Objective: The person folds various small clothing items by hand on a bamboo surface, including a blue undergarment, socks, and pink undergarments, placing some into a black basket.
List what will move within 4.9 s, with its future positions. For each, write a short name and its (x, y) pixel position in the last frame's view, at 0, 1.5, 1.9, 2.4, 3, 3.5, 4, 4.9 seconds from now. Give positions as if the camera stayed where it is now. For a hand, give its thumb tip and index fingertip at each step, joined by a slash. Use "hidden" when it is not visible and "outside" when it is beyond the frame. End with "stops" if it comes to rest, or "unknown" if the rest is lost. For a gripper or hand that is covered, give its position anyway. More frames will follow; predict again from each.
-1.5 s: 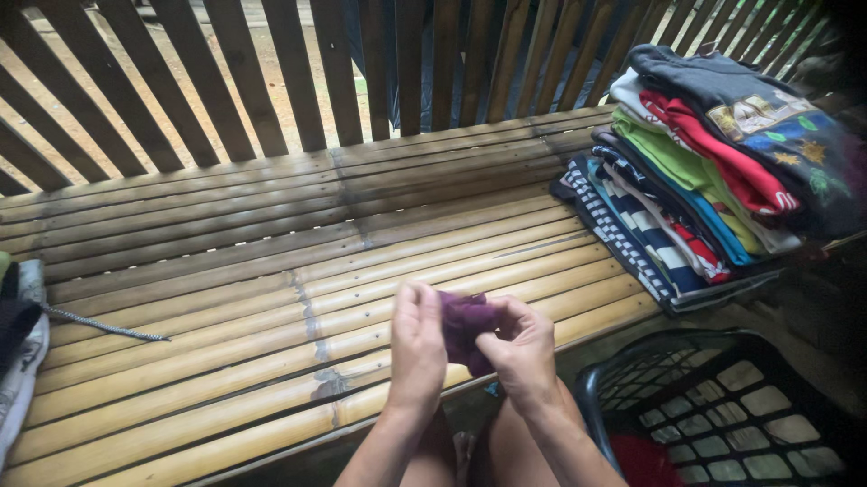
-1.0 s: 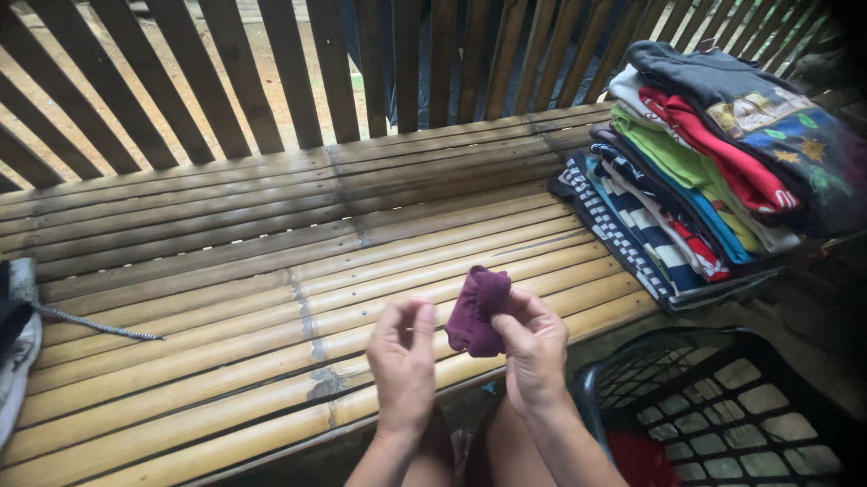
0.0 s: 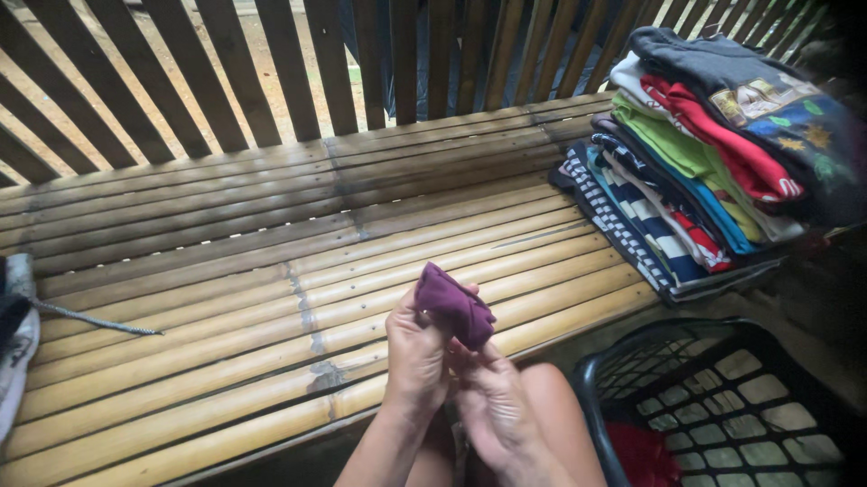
purple undergarment with lettered waistband: (454, 306) (484, 327) (490, 339) (495, 353) (495, 328) (501, 355) (499, 333) (504, 357)
left hand: (460, 303)/(461, 287) (474, 342)/(460, 324) (455, 332)/(460, 328) (443, 329)/(468, 328) (460, 329)/(454, 320) (454, 327)/(468, 328) (467, 326)/(460, 317) (450, 310)/(465, 321)
right hand: (462, 362)/(459, 332) (516, 325)/(520, 300) (527, 320)/(511, 314) (534, 318)/(521, 320) (534, 319)/(520, 313) (546, 327)/(533, 329) (526, 339)/(534, 320) (558, 342)/(543, 337)

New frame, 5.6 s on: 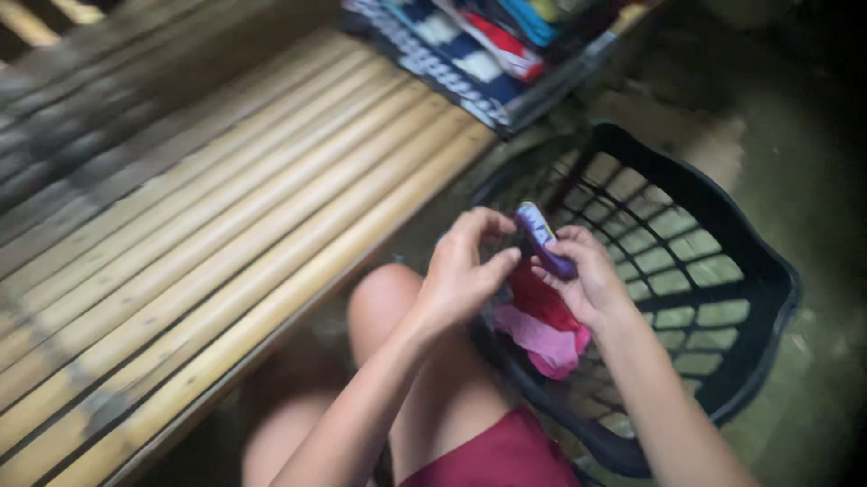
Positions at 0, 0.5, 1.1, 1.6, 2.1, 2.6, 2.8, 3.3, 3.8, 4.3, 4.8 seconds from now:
bunch of pink, red and black garments: (545, 325) (545, 325) (545, 325) (545, 325) (543, 327) (599, 283) (603, 259) (319, 175) (272, 167) stops
left hand: (513, 253)/(502, 223) (541, 279)/(539, 260) (540, 263)/(534, 254) (542, 268)/(539, 264) (542, 271)/(540, 262) (574, 316)/(553, 234) (590, 268)/(556, 188) (319, 167)/(246, 84) (529, 266)/(554, 226) (539, 288)/(546, 235) (537, 285)/(542, 236)
right hand: (555, 247)/(559, 236) (526, 295)/(527, 290) (474, 327)/(474, 294) (533, 372)/(559, 319) (534, 352)/(541, 335) (579, 284)/(567, 270) (578, 236)/(549, 209) (431, 186)/(418, 137) (539, 289)/(545, 279) (495, 353)/(514, 320) (495, 351)/(507, 333)

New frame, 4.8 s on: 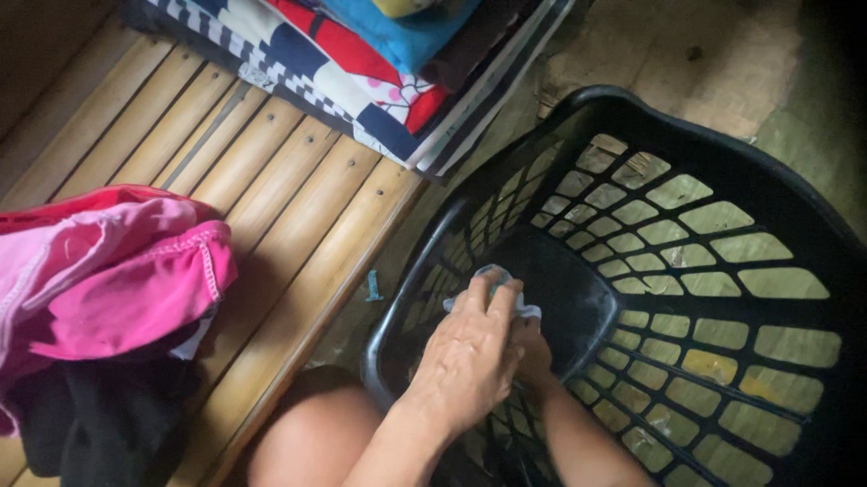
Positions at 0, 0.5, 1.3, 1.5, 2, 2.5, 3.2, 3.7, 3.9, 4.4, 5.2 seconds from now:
light blue sock with SPORT lettering: hidden hidden (436, 432) outside outside outside outside stops
left hand: (515, 353)/(514, 283) (509, 348)/(503, 273) outside outside outside outside outside outside outside outside outside
right hand: (496, 345)/(508, 321) (513, 326)/(520, 322) outside/(466, 465) outside outside outside outside outside outside outside outside

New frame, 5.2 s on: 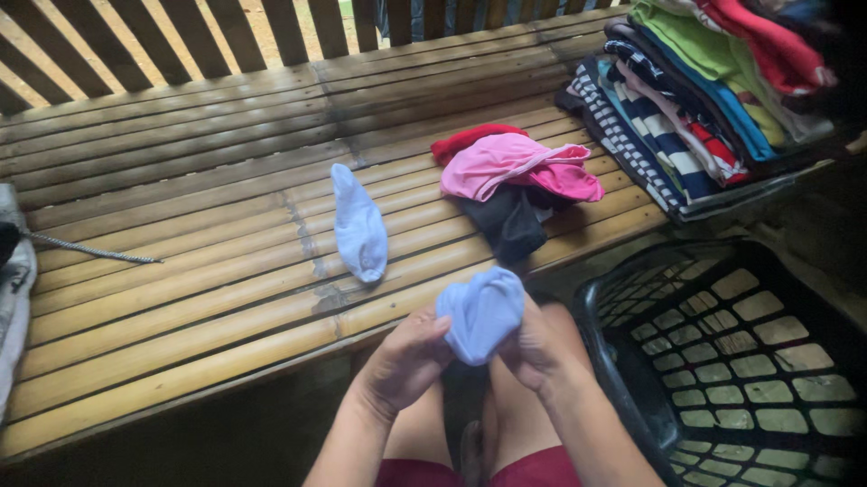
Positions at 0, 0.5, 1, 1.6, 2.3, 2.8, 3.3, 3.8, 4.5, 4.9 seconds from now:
light blue sock with round logo: (481, 313) (475, 288) (431, 278) (415, 285) (407, 273) (385, 278) (389, 273) (393, 273) stops
light blue sock with SPORT lettering: (359, 226) (359, 226) (359, 226) (359, 226) (359, 226) (359, 226) (343, 216) (425, 255) (505, 325) (491, 318)
left hand: (444, 318)/(479, 299) (411, 288)/(430, 283) (371, 265)/(364, 258) (370, 292)/(357, 270) (339, 282)/(323, 265) (344, 288)/(333, 279) (332, 213)/(310, 215) (392, 272)/(393, 260) (495, 321)/(468, 307) (465, 316)/(466, 312)
right hand: (492, 282)/(478, 282) (572, 258)/(563, 261) (520, 248)/(517, 239) (477, 255)/(485, 256) (511, 249)/(514, 247) (430, 268)/(424, 239) (421, 275)/(417, 235) (478, 237)/(448, 230) (516, 316)/(519, 307) (520, 318)/(518, 313)

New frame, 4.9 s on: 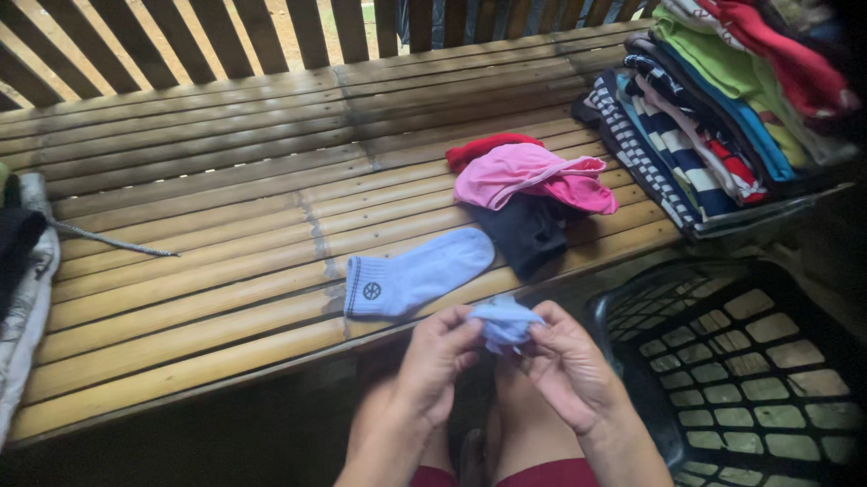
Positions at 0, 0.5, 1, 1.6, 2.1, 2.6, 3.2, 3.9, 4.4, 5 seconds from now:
light blue sock with SPORT lettering: (504, 325) (495, 339) (515, 335) (513, 329) (498, 327) (509, 353) (494, 311) (532, 334) (534, 328) (520, 335)
left hand: (479, 321)/(480, 317) (492, 360)/(482, 342) (521, 360)/(503, 344) (512, 348)/(509, 338) (473, 336)/(492, 304) (473, 331)/(510, 346) (416, 298)/(432, 303) (417, 339)/(399, 320) (403, 349)/(386, 328) (456, 332)/(442, 314)
right hand: (535, 326)/(533, 321) (537, 330)/(521, 338) (533, 329)/(544, 311) (526, 335)/(515, 303) (516, 334)/(513, 315) (507, 316)/(492, 314) (593, 282)/(581, 286) (578, 292)/(567, 298) (568, 289)/(558, 294) (565, 274)/(551, 276)

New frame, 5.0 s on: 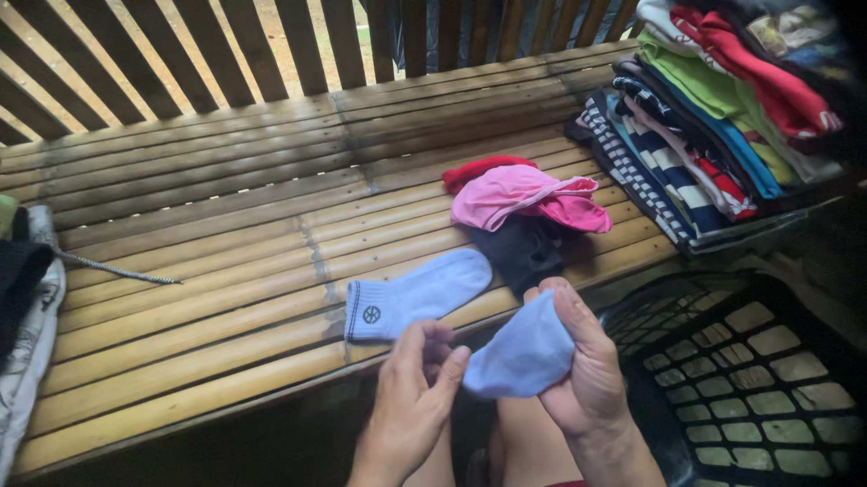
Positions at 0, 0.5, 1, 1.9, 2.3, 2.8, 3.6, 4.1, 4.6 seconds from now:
light blue sock with SPORT lettering: (523, 353) (550, 373) (478, 333) (486, 345) (483, 349) (476, 391) (467, 432) (514, 396) (483, 360)
left hand: (460, 350)/(446, 332) (508, 387)/(510, 390) (369, 286)/(362, 284) (476, 353)/(443, 334) (430, 326)/(432, 313) (482, 336)/(473, 341) (482, 393)/(489, 391) (481, 413)/(476, 394) (457, 361)/(439, 360)
right hand: (566, 292)/(552, 294) (593, 299)/(573, 308) (604, 352)/(598, 355) (508, 343)/(508, 341) (522, 340)/(522, 342) (492, 352)/(485, 339) (530, 389)/(520, 403) (523, 386)/(527, 378) (508, 347)/(508, 341)

